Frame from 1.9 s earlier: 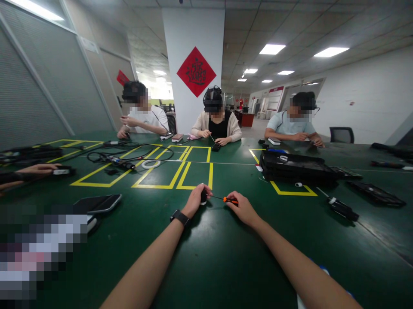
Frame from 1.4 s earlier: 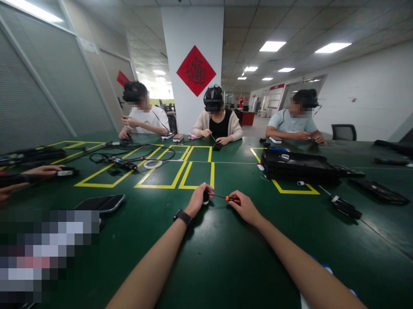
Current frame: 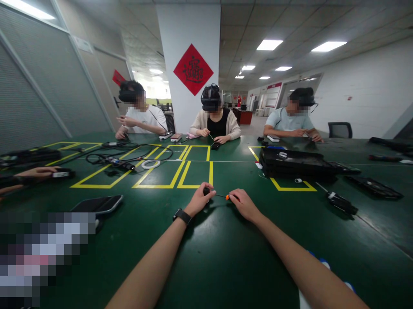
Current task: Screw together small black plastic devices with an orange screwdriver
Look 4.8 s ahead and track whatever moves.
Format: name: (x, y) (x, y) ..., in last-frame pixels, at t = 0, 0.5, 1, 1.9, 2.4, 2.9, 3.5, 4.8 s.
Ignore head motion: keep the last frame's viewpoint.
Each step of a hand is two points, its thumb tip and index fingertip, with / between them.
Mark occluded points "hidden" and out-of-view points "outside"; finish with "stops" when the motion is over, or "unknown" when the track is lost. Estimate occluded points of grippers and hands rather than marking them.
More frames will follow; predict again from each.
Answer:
left hand: (215, 192)/(213, 189) (211, 185)/(214, 189) (209, 184)/(213, 188) (208, 184)/(213, 188) (217, 195)/(213, 188) (215, 195)/(214, 191) stops
right hand: (231, 197)/(229, 198) (231, 198)/(228, 197) (231, 199)/(228, 196) (231, 199)/(228, 196) (231, 199)/(230, 197) (231, 198)/(230, 194) (232, 196)/(229, 194) (229, 197)/(232, 190)

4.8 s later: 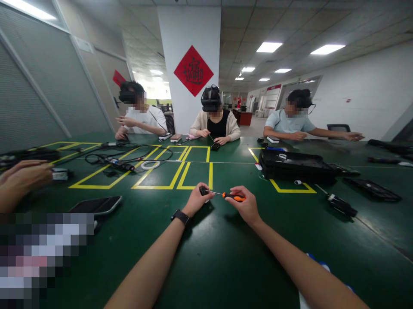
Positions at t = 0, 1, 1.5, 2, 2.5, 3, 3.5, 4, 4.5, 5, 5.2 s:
orange and black screwdriver: (228, 196) (233, 207) (234, 207) (233, 209) (234, 208) (236, 204) stops
small black plastic device: (203, 191) (210, 194) stops
left hand: (214, 194)/(209, 190) (222, 197)/(215, 193) stops
right hand: (229, 198)/(232, 192) (228, 208)/(227, 207) (228, 208)/(227, 208) (226, 208)/(225, 209) (227, 207)/(226, 207) (230, 203)/(228, 206) (228, 204)/(226, 204) (230, 203)/(228, 202) stops

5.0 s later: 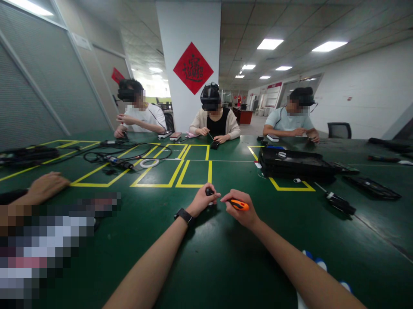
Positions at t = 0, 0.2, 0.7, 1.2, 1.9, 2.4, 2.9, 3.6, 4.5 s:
orange and black screwdriver: (235, 203) (237, 202) (238, 203) (238, 203) (237, 203) (237, 204) (237, 205) (236, 205) (228, 198)
left hand: (220, 195)/(215, 192) (220, 195)/(216, 192) (220, 195)/(216, 192) (220, 194)/(216, 192) (221, 196)/(216, 192) (221, 195)/(216, 193) (221, 196)/(217, 193) (221, 196)/(217, 193) (214, 190)/(212, 188)

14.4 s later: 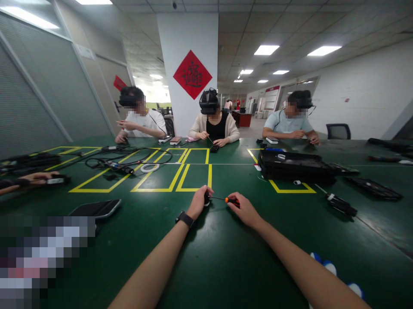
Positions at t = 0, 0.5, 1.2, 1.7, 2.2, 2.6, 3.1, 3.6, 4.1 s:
left hand: (205, 186)/(213, 193) (207, 188)/(214, 193) (208, 188)/(214, 195) (206, 187)/(213, 193) (207, 188)/(213, 193) (210, 188)/(213, 194) (217, 195)/(214, 193) (207, 187)/(214, 193) (207, 186)/(214, 193)

